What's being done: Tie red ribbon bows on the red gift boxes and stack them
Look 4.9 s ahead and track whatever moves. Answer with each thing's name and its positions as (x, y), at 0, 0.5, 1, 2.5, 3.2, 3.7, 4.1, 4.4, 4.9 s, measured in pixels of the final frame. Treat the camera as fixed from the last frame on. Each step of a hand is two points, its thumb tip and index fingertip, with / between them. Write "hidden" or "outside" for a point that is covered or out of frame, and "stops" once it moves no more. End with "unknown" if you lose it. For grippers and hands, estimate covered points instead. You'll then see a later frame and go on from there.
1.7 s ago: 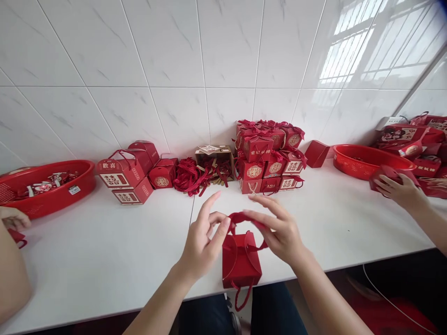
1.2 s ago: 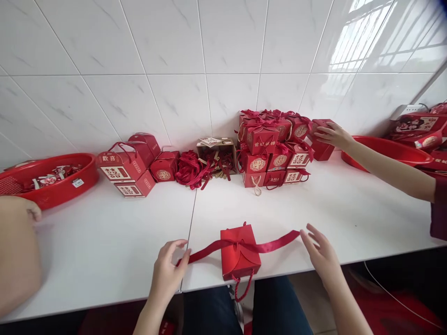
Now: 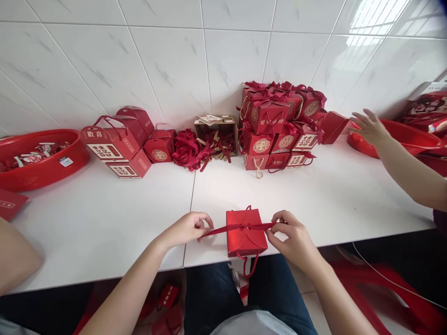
red gift box with round gold emblem: (246, 232) (249, 241) (250, 243) (253, 239) (247, 234) (247, 233) (264, 218) (275, 172) (290, 112)
red satin ribbon: (244, 226) (248, 231) (252, 231) (253, 234) (248, 226) (248, 225) (264, 205) (277, 156) (292, 94)
left hand: (213, 230)/(216, 232) (243, 236)/(253, 230) (243, 239)/(258, 239) (232, 233)/(228, 238) (228, 215)/(223, 227) (228, 217)/(225, 229) (233, 210)/(228, 199) (210, 218)/(203, 208) (243, 159)/(231, 147)
right hand: (270, 228)/(272, 239) (252, 231)/(253, 241) (258, 240)/(260, 242) (274, 235)/(278, 238) (274, 235)/(277, 241) (270, 249)/(269, 233) (278, 234)/(283, 196) unknown

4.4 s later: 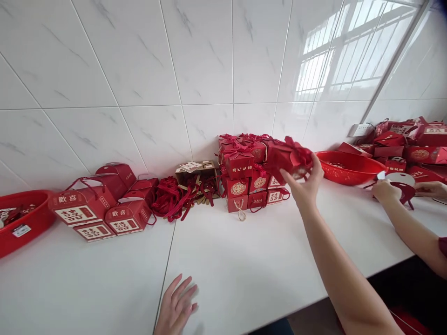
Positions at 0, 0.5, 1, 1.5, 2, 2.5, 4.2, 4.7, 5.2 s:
red gift box with round gold emblem: (253, 221) (259, 161) (262, 164) stops
red satin ribbon: (252, 204) (258, 147) stops
red gift box with cream square label: (80, 205) (80, 205) (80, 205) (80, 205) (80, 205) (80, 205) (125, 243) (219, 282) (223, 283)
red satin ribbon: hidden hidden hidden hidden hidden hidden hidden (291, 320) (268, 306)
left hand: (187, 291)/(183, 274) (222, 210)/(211, 197) unknown

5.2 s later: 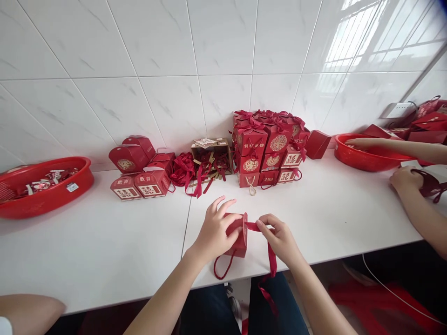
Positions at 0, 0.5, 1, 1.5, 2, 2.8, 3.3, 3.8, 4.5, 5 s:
red gift box with cream square label: (234, 235) (234, 235) (232, 238) (230, 244) (229, 246) (233, 248) stops
red satin ribbon: (271, 253) (254, 254) (300, 267) (252, 266) (251, 269) (210, 236) (246, 238) (243, 234) (240, 235) (236, 235)
left hand: (237, 225)/(243, 220) (234, 210)/(238, 214) (216, 232)/(214, 229) (215, 236)/(213, 234) (215, 239)/(213, 235) (193, 236)/(185, 244) (220, 226)/(218, 241) (219, 227)/(208, 241) stops
right hand: (258, 220)/(257, 229) (244, 216)/(243, 214) (318, 229)/(307, 230) (231, 231)/(229, 238) (230, 232)/(228, 239) (252, 227)/(250, 224) (258, 240)/(260, 249) (268, 241)/(269, 243) (262, 233)/(266, 246) (270, 240)/(279, 252)

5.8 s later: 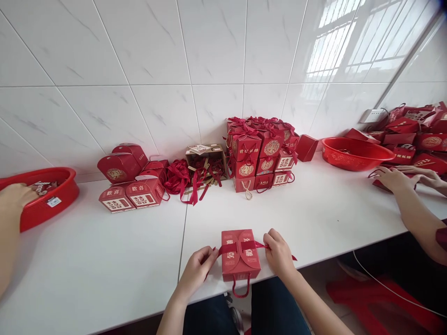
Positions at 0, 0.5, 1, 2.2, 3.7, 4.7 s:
red gift box with cream square label: (240, 254) (245, 253) (245, 253) (244, 265) (246, 271) (243, 255)
red satin ribbon: (239, 247) (238, 245) (235, 244) (259, 240) (252, 226) (242, 247)
left hand: (218, 247)/(210, 263) (225, 286)/(226, 286) (184, 254)/(185, 244) (183, 193)/(209, 198) (254, 235)/(251, 253) (165, 273)/(169, 277)
right hand: (271, 244)/(265, 248) (276, 254)/(272, 259) (277, 230)/(279, 234) (291, 203)/(289, 201) (254, 227)/(241, 230) (303, 239)/(300, 241)

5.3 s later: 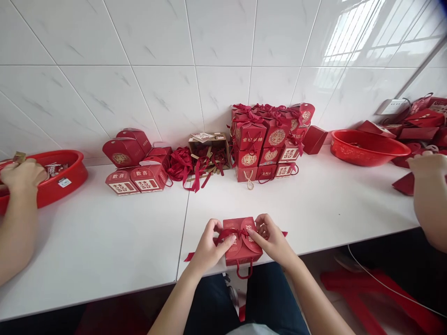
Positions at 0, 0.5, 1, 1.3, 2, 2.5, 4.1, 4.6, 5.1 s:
red gift box with cream square label: (242, 240) (243, 242) (246, 246) (246, 247) (244, 245) (245, 246) (296, 132) stops
red satin ribbon: (240, 234) (242, 235) (246, 235) (248, 234) (244, 235) (246, 235) (297, 120) stops
left hand: (233, 234)/(224, 232) (217, 237)/(218, 241) (239, 238)/(249, 235) (237, 242)/(252, 238) (226, 238)/(228, 243) (233, 227)/(231, 244) unknown
right hand: (251, 229)/(256, 227) (268, 236)/(278, 245) (246, 238)/(249, 247) (249, 240)/(253, 244) (263, 237)/(267, 242) (261, 237)/(265, 243) (288, 130)/(309, 122) (284, 135)/(312, 123) (283, 211)/(284, 201)

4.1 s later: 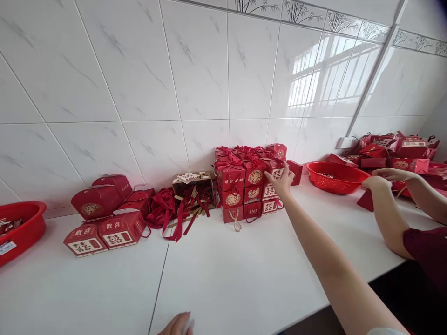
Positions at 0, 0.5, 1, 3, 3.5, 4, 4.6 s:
red satin ribbon: (178, 226) (178, 226) (178, 226) (178, 226) (178, 226) (186, 242) (190, 247)
right hand: (268, 171)/(286, 162) (266, 175)/(288, 163) (279, 258)/(278, 244) unknown

